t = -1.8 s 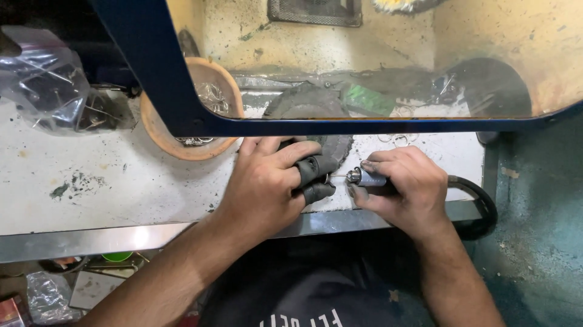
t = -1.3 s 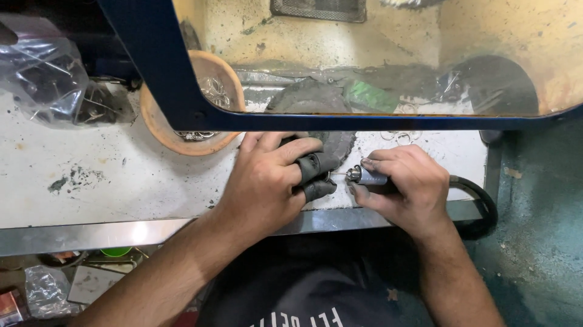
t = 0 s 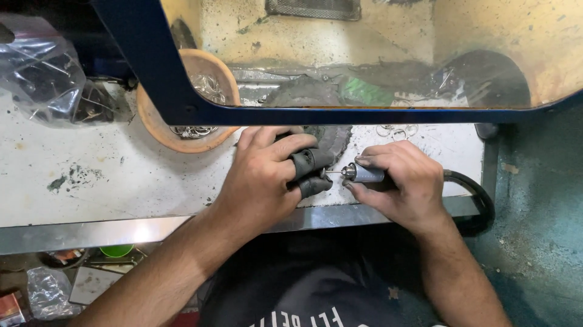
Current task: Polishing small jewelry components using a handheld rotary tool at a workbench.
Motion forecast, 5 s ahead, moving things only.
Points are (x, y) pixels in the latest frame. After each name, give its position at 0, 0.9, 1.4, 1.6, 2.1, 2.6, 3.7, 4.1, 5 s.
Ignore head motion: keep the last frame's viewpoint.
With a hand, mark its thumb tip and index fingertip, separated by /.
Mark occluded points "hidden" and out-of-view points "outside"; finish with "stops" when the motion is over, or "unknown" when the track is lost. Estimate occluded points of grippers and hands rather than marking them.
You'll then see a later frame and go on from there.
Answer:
handheld rotary tool: (368, 174) (369, 172) (366, 173) (366, 174) (368, 173) (413, 162) (418, 160) (419, 165) (438, 174)
left hand: (327, 187)/(324, 162) (327, 187)/(329, 159) (327, 184)/(328, 160) (328, 186)/(319, 163) (328, 188)/(327, 161) (332, 186)/(303, 166) (332, 195)/(322, 157) (238, 157)/(200, 146) (296, 203)/(309, 181)
right hand: (347, 181)/(362, 162) (348, 180)/(363, 162) (342, 181)/(359, 162) (343, 181)/(359, 161) (346, 180)/(363, 161) (399, 159)/(423, 160) (400, 153)/(424, 151) (402, 164)/(427, 153) (413, 165)/(442, 162)

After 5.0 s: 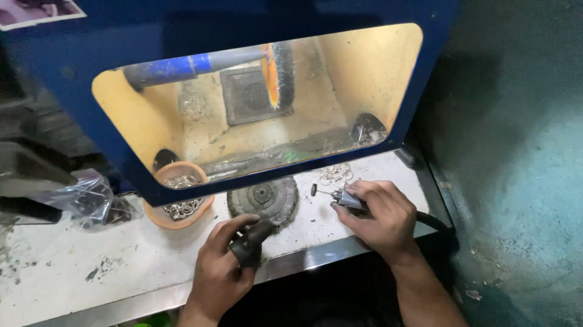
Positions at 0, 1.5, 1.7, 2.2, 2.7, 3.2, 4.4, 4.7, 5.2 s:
handheld rotary tool: (352, 201) (304, 293) (304, 299) (320, 285) (369, 236) (376, 179) (344, 167) (287, 193) (302, 191)
left hand: (252, 247)/(256, 227) (282, 280)/(281, 235) (282, 282)/(286, 235) (304, 314)/(315, 298) (254, 270)/(266, 241) (257, 255)/(252, 223) (271, 271)/(269, 249) (267, 274)/(267, 256) (269, 271)/(261, 246)
right hand: (333, 199)/(349, 191) (280, 301)/(271, 282) (287, 294)/(271, 282) (296, 292)/(288, 272) (348, 233)/(349, 210) (369, 183)/(365, 161) (330, 172)/(331, 148) (281, 209)/(273, 179) (283, 209)/(287, 180)

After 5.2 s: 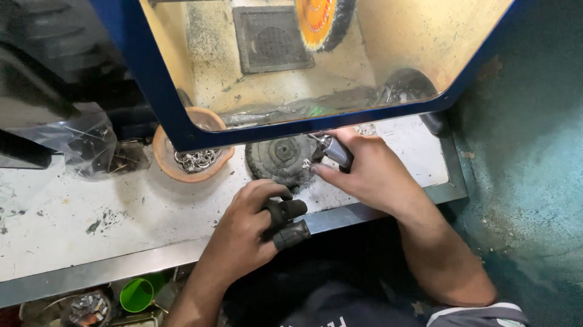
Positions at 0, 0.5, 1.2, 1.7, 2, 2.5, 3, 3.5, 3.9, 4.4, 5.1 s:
handheld rotary tool: (337, 151) (316, 162) (328, 143) (336, 153) (335, 154) (365, 140) (356, 138) (357, 152) (343, 172) stops
small silver ring: (306, 164) (304, 174) (303, 173) (302, 178) (301, 179) (305, 178) stops
left hand: (302, 233)/(292, 207) (301, 230)/(297, 201) (298, 207)/(284, 166) (299, 189)/(291, 171) (289, 188)/(298, 166) (306, 183)/(292, 178) (305, 182)/(293, 178) (305, 185)/(294, 178) (289, 183)/(290, 180) (281, 187)/(291, 176) (295, 184)/(296, 178)
right hand: (316, 169)/(319, 139) (310, 175)/(292, 137) (305, 172)/(318, 119) (309, 180)/(340, 140) (308, 180)/(341, 138) (356, 144)/(375, 133) (338, 137)/(358, 125) (349, 158)/(356, 141) (327, 180)/(335, 164) stops

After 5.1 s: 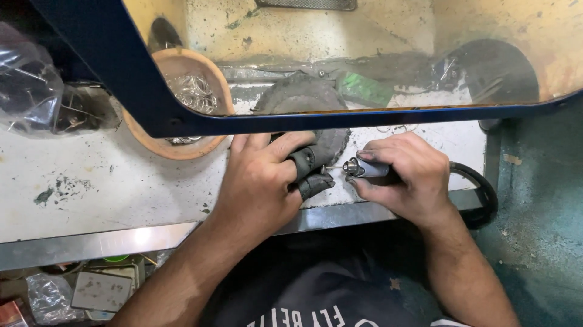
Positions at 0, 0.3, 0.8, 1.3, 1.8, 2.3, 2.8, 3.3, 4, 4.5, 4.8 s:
left hand: (308, 175)/(310, 168) (299, 176)/(305, 172) (312, 176)/(308, 168) (317, 172)/(328, 153) (320, 174)/(329, 151) (288, 180)/(315, 157) (281, 186)/(299, 174) (288, 178)/(308, 162) (312, 174)/(322, 159) (311, 174)/(317, 161) (325, 179)/(324, 155)

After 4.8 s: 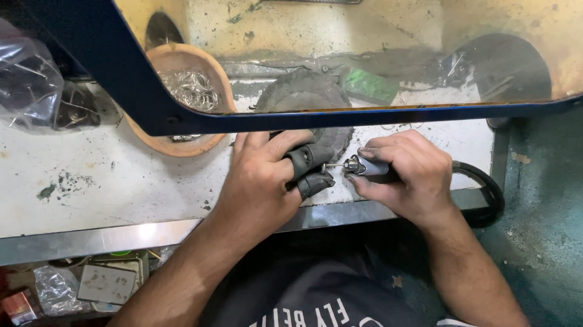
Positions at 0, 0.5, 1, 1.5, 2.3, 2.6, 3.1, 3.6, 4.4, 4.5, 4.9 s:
handheld rotary tool: (372, 166) (373, 168) (371, 166) (367, 167) (373, 167) (395, 163) (416, 151) (425, 155) (428, 155) stops
left hand: (327, 177)/(327, 153) (328, 177)/(328, 153) (326, 176)/(332, 149) (324, 179)/(327, 151) (315, 175)/(318, 157) (310, 179)/(302, 167) (290, 185)/(294, 168) (335, 185)/(333, 153) (324, 198)/(294, 170) (288, 180)/(259, 138) (216, 167)/(170, 134)
right hand: (347, 174)/(367, 155) (348, 178)/(366, 158) (349, 173)/(367, 155) (344, 176)/(363, 156) (346, 175)/(365, 154) (367, 170)/(390, 151) (400, 145)/(429, 146) (397, 150)/(429, 145) (405, 149)/(433, 146) stops

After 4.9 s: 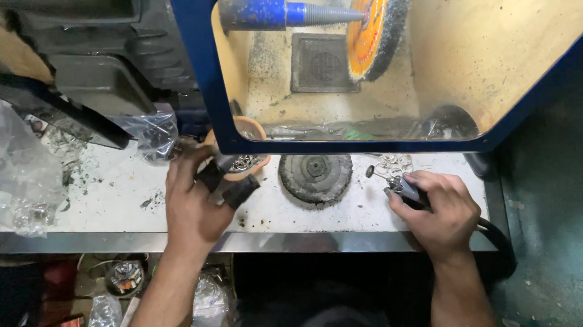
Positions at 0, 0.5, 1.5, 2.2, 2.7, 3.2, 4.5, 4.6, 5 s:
handheld rotary tool: (408, 190) (467, 187) (435, 154) (424, 159) (414, 156) (438, 159) (462, 168) (453, 170) (443, 171)
small silver ring: hidden hidden hidden hidden hidden (410, 160) (434, 172) (433, 171) (421, 171)
left hand: (252, 183)/(227, 162) (283, 228)/(290, 213) (299, 228)/(289, 214) (304, 229)/(298, 207) (301, 227)/(300, 206) (300, 226)/(297, 207) (278, 226)/(285, 215) (301, 227)/(301, 207) (303, 230)/(300, 206)
right hand: (392, 185)/(409, 178) (442, 186)/(472, 174) (421, 154)/(429, 129) (405, 160)/(413, 137) (394, 157)/(407, 133) (414, 161)/(422, 135) (441, 173)/(454, 168) (438, 172)/(456, 181) (425, 171)/(449, 185)

